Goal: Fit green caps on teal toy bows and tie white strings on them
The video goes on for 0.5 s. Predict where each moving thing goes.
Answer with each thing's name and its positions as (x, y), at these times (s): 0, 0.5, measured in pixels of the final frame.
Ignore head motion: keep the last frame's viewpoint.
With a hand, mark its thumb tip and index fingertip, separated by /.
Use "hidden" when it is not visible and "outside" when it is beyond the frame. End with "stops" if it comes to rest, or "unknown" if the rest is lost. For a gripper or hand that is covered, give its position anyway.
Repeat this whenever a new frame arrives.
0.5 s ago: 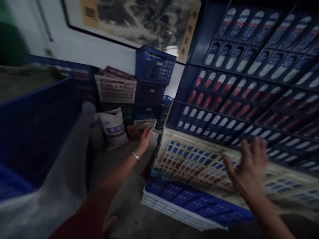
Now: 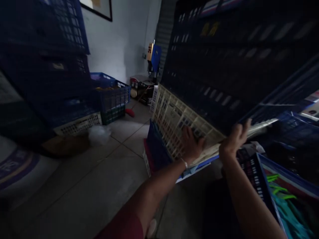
stack of blue, cream and white plastic crates: (209, 106) (173, 95)
left hand: (204, 137)/(189, 127) (184, 129)/(177, 120)
right hand: (238, 127)/(248, 119) (180, 114)/(202, 103)

